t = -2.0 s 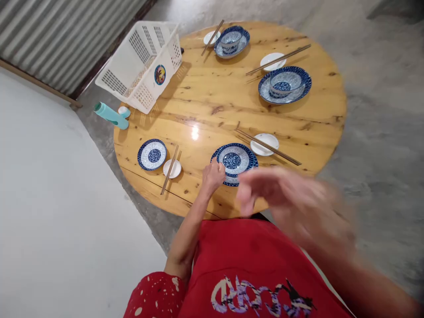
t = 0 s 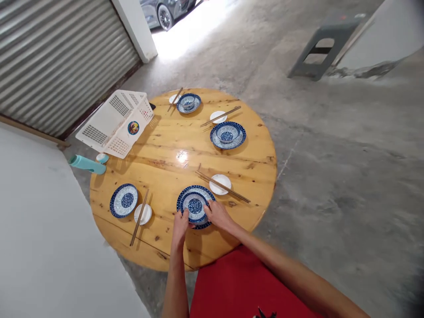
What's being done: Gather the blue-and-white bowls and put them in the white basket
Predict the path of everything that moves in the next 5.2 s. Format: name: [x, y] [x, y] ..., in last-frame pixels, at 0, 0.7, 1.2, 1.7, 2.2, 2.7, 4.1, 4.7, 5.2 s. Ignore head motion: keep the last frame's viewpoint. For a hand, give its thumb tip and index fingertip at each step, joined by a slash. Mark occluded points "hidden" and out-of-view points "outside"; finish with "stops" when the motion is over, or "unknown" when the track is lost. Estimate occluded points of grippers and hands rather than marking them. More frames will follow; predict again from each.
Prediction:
blue-and-white bowl stack: [195, 206] [193, 202] [258, 164] [257, 127] [231, 133] [231, 135] [233, 136] stops
blue-and-white bowl: [228, 134] [228, 134] [228, 134] [228, 134] [228, 134] [228, 134] [235, 135] stops
blue-and-white bowl: [188, 102] [188, 102] [188, 102] [188, 102] [188, 102] [188, 102] [201, 106] [232, 129] [232, 131]
right hand: [205, 205]/[206, 207] [206, 200]/[205, 206] [272, 159]/[274, 167] [272, 124]/[273, 130] [240, 125]/[238, 128] [238, 129]/[230, 127] [208, 105]/[210, 104] [229, 123]/[226, 128] [229, 128]/[230, 130]

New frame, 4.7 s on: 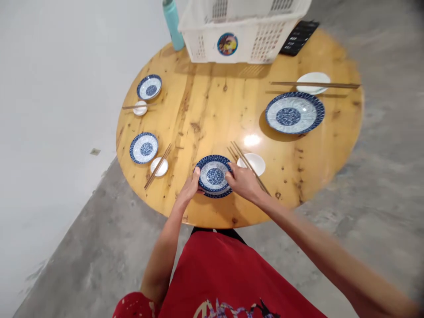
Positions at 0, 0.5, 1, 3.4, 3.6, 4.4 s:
blue-and-white bowl stack: [215, 179] [210, 177] [215, 180] outside outside outside
blue-and-white bowl: [215, 182] [210, 178] [215, 181] outside outside outside
blue-and-white bowl: [215, 175] [211, 174] [215, 179] outside outside outside
left hand: [197, 167]/[206, 177] [205, 169]/[207, 175] [208, 173]/[207, 167] outside outside outside/[324, 17]
right hand: [226, 172]/[225, 169] [220, 171]/[222, 174] [226, 175]/[222, 178] outside outside outside/[237, 2]

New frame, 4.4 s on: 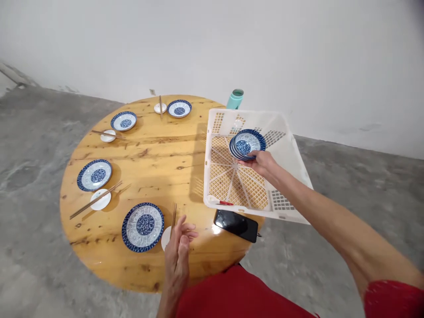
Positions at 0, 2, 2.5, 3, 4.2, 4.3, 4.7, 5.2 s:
blue-and-white bowl stack: [244, 147] [225, 139] [225, 139] [225, 139] hidden hidden hidden hidden
blue-and-white bowl: [242, 149] [224, 142] [224, 142] [224, 142] hidden hidden hidden hidden
blue-and-white bowl: [248, 144] [226, 136] [226, 136] [226, 136] hidden hidden hidden hidden
left hand: [182, 234]/[185, 217] [196, 223]/[196, 214] [169, 259]/[174, 252] outside/[142, 296] [10, 300]/[36, 291] [19, 284]/[43, 279] outside/[26, 243] outside/[1, 207]
right hand: [248, 156]/[246, 151] [240, 145]/[241, 148] unknown

